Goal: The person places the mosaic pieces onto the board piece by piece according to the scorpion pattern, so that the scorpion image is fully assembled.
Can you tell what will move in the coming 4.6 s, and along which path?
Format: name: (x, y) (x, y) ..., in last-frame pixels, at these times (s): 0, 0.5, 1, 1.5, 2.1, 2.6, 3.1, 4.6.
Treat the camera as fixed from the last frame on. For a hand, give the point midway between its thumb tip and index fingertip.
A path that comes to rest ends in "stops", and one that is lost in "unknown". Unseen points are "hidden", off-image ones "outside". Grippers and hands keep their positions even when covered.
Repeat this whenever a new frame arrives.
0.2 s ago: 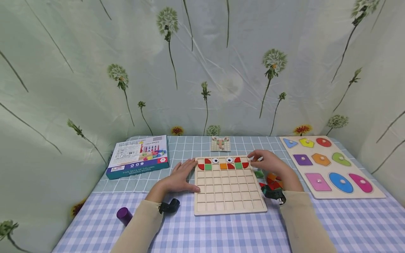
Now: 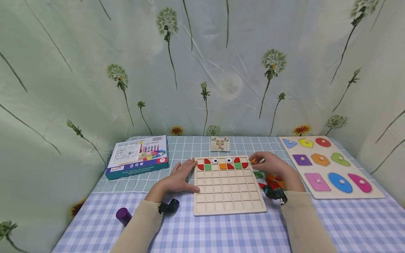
red quarter-circle tile: hidden hidden hidden hidden hidden hidden (271, 169) (244, 158)
right hand: (249, 165) (255, 175) (264, 179) (263, 176) (267, 170) (276, 174) (272, 171) (241, 160)

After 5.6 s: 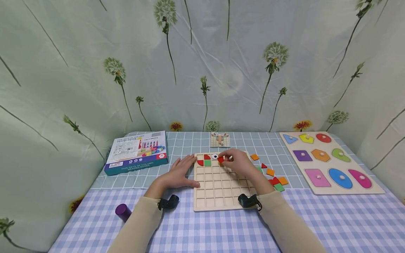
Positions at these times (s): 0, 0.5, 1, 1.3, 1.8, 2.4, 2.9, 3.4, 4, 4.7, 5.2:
right hand: (219, 161) (216, 162) (215, 165) (215, 165) (215, 167) (220, 165) (240, 154) (251, 156) (252, 160) stops

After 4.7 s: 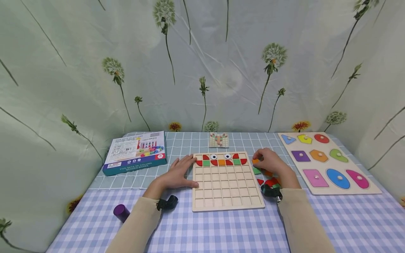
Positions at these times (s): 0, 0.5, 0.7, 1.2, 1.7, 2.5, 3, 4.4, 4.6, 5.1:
orange square tile: (256, 162) (257, 161) (255, 158) (248, 156) (238, 157) (228, 165) (224, 169) stops
right hand: (252, 163) (253, 162) (251, 159) (245, 155) (236, 158) (226, 166) (223, 170) (241, 160) (246, 161) (254, 168)

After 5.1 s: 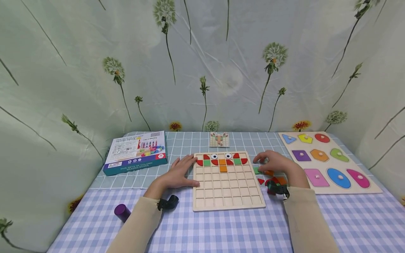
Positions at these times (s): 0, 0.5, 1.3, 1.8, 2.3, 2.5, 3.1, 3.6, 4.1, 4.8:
green square tile: (257, 170) (256, 167) (250, 163) (243, 165) (239, 166) (239, 167) (238, 168) (239, 168) hidden hidden
right hand: (254, 168) (255, 169) (250, 161) (242, 163) (238, 165) (238, 166) (238, 166) (234, 165) (220, 164) (214, 167)

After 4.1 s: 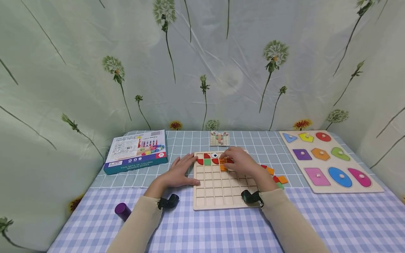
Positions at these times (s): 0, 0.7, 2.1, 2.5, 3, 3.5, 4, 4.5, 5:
right hand: (220, 163) (214, 166) (215, 165) (215, 167) (219, 164) (233, 155) (251, 162) (260, 168) (260, 168)

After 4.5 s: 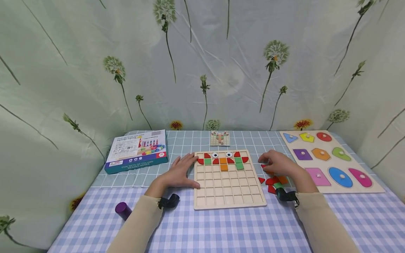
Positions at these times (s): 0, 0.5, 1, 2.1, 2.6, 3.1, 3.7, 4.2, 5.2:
red quarter-circle tile: (275, 180) (275, 180) (275, 180) (273, 167) (273, 165) (271, 164) (263, 161) (253, 163) (237, 171)
right hand: (260, 167) (260, 168) (272, 173) (273, 171) (272, 169) (269, 168) (261, 161) (251, 163) (235, 172)

